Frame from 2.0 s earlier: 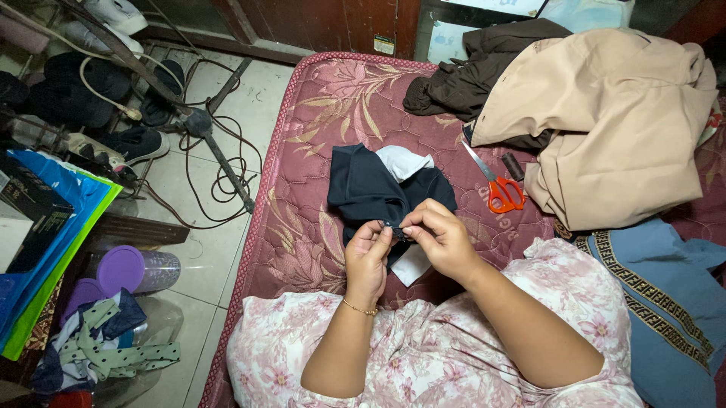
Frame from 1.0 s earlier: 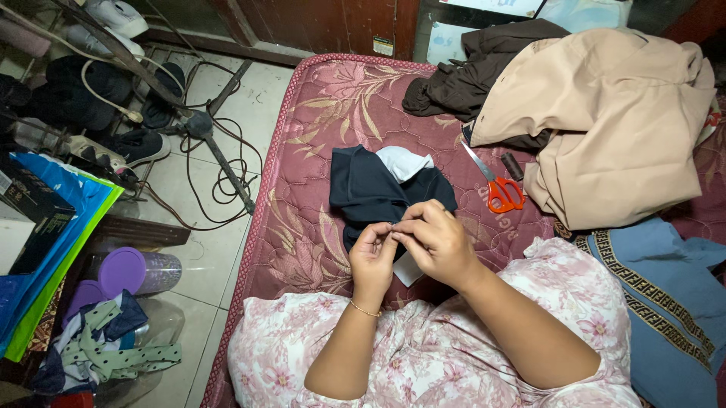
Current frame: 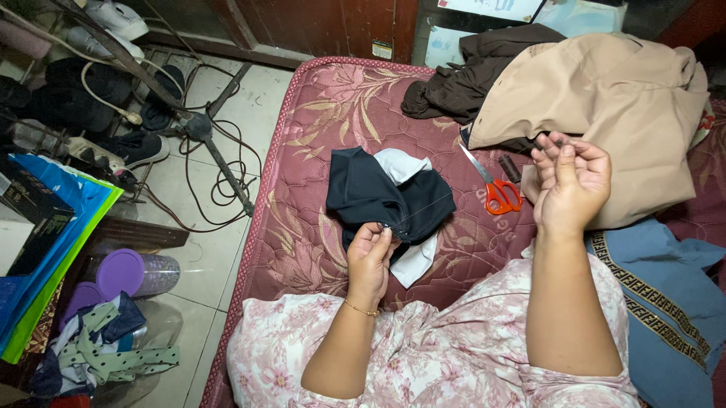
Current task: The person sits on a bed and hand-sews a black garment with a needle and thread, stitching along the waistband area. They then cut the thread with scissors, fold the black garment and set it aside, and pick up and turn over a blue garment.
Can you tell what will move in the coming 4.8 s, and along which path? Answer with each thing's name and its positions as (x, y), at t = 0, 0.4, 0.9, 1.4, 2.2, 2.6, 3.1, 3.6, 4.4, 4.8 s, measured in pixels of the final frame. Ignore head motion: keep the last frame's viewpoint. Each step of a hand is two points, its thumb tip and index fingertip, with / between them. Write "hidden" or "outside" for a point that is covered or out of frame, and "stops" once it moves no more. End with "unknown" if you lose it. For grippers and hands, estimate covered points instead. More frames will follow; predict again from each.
sewing needle with thread: (558, 144) (584, 137) (544, 153) (397, 231) (399, 224) (413, 210) (485, 180) (663, 160) hidden hidden
left hand: (387, 231)/(388, 228) (387, 231)/(387, 228) (385, 231)/(385, 228) (378, 228)/(378, 224) (385, 228)/(385, 224) (383, 228)/(383, 224) (383, 228)/(383, 225) (382, 228)/(382, 227) (372, 227)/(372, 227) (343, 228)/(344, 222)
right hand: (569, 145)/(575, 143) (590, 140)/(599, 140) (548, 146)/(551, 149) (404, 235)/(405, 227) (407, 226)/(411, 216) (420, 213)/(418, 203) (491, 177)/(491, 173) (670, 162)/(669, 161) outside/(724, 195) (506, 211)/(509, 212)

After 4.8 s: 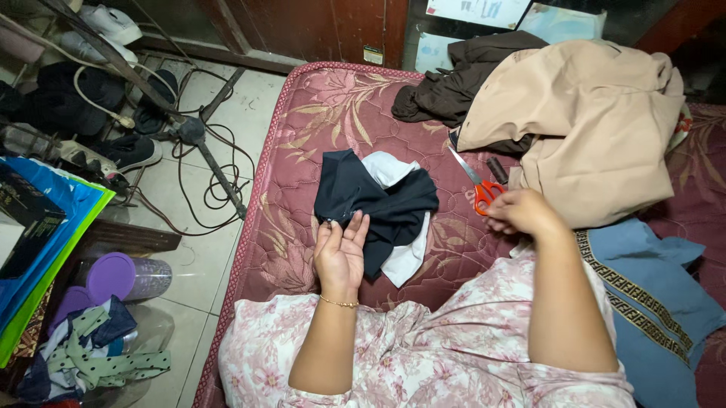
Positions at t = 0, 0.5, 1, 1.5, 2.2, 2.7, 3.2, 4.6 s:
orange-handled scissors: (480, 186) (477, 196) (469, 283) (418, 348) (399, 325) (389, 309) (463, 238) (493, 207)
left hand: (335, 224)/(337, 217) (342, 226)/(341, 223) (359, 223)/(353, 208) (360, 227)/(357, 226) (347, 230)/(351, 229) (348, 232)/(351, 231) (326, 237)/(331, 236) (405, 269)/(392, 255)
right hand: (493, 209)/(496, 210) (474, 200)/(489, 199) (452, 255)/(456, 242) (412, 321)/(414, 312) (400, 311)/(399, 313) (396, 311)/(395, 311) (465, 254)/(464, 245) (641, 339)/(637, 334)

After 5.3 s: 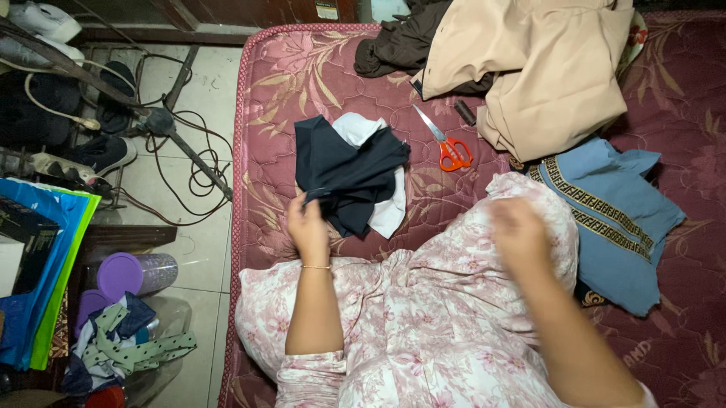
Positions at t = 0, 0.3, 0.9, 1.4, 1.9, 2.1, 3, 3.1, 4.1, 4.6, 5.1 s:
black garment with white lining: (351, 172) (317, 185) (317, 187) (317, 189) (318, 173) (321, 144) (326, 190) (326, 186) (324, 211) (373, 222) (353, 236)
left hand: (311, 200)/(309, 192) (262, 224)/(265, 215) (264, 223)/(265, 214) (268, 222)/(269, 215) (259, 207)/(252, 203) (257, 205)/(238, 195) (337, 240)/(281, 210) (333, 230)/(288, 205) (388, 250)/(361, 234) (395, 272)/(399, 272) (291, 195)/(297, 198)
right hand: (489, 215)/(492, 211) (435, 190)/(438, 186) (428, 130)/(433, 127) (419, 119)/(421, 114) (357, 120)/(365, 113) (339, 76)/(347, 78) (334, 226)/(334, 195) (334, 230)/(333, 214) (323, 219)/(310, 211) (326, 211)/(310, 200) (330, 236)/(309, 221)

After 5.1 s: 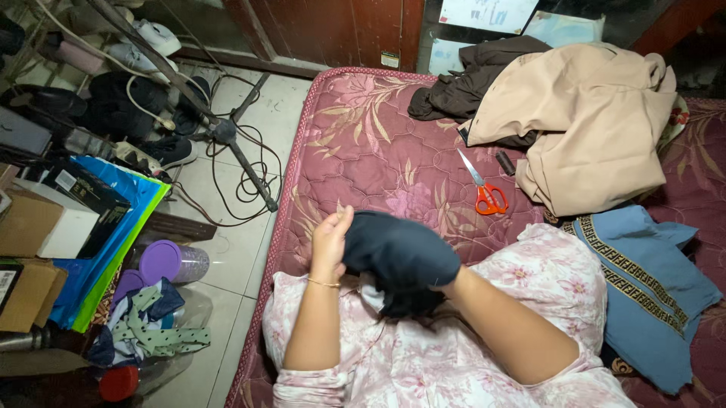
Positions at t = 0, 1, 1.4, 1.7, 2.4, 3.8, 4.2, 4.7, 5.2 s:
black garment with white lining: (397, 258) (377, 227) (353, 231) (357, 217) (379, 265) (363, 272) (375, 281) (391, 275) (390, 273)
left hand: (345, 211)/(350, 215) (258, 244)/(285, 231) (264, 258)/(281, 237) (305, 246)/(320, 230) (314, 255)/(331, 255) (344, 235)/(359, 233) (368, 248)/(371, 239) (406, 272)/(403, 254) (408, 283)/(404, 263)
right hand: (380, 252)/(363, 235) (492, 157)/(473, 157) (444, 174)/(449, 166) (369, 235)/(365, 234) (377, 258)/(369, 255) (417, 238)/(416, 240) (425, 239)/(423, 236) (411, 228)/(418, 230) (419, 220)/(419, 226)

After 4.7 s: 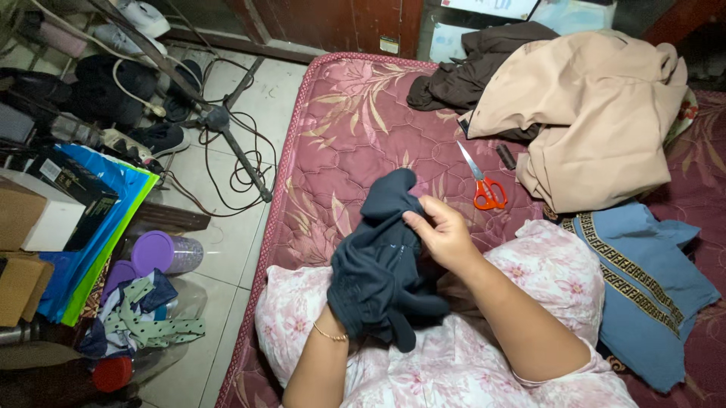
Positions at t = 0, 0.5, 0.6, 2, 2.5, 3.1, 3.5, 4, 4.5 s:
black garment with white lining: (383, 266) (382, 265) (382, 261) (378, 282) (383, 282) (373, 274) (366, 272) (372, 266) (378, 265)
left hand: (398, 263)/(395, 245) (400, 275)/(396, 254) (398, 277)/(392, 255) (385, 273)/(373, 249) (405, 279)/(396, 253) (396, 269)/(384, 243) (397, 269)/(384, 242) (397, 272)/(384, 247) (405, 265)/(390, 244)
right hand: (403, 218)/(411, 220) (412, 210)/(412, 216) (412, 212)/(411, 213) (388, 246)/(385, 253) (402, 225)/(405, 229) (396, 242)/(381, 244) (390, 245)/(382, 254) (411, 228)/(409, 230) (400, 239)/(399, 233)

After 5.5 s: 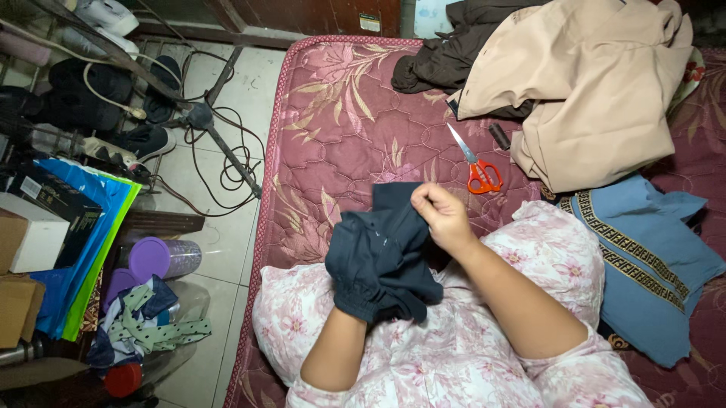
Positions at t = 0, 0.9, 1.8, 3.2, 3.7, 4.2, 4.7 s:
black garment with white lining: (381, 254) (411, 189) (398, 197) (639, 40) stops
blue garment with gold patterned trim: (641, 256) (641, 256) (641, 256) (641, 256) (660, 248) (705, 115) (394, 249)
left hand: (398, 242)/(389, 217) (317, 198)/(318, 191) (358, 194)/(365, 186) (302, 240)/(302, 235) (309, 238)/(309, 235) (351, 231)/(355, 223) (332, 260)/(375, 227)
right hand: (413, 199)/(412, 204) (462, 123)/(460, 129) (428, 162)/(430, 148) (564, 105)/(583, 70) (616, 220)/(645, 216) (615, 238)/(612, 215) (436, 290)/(451, 266)

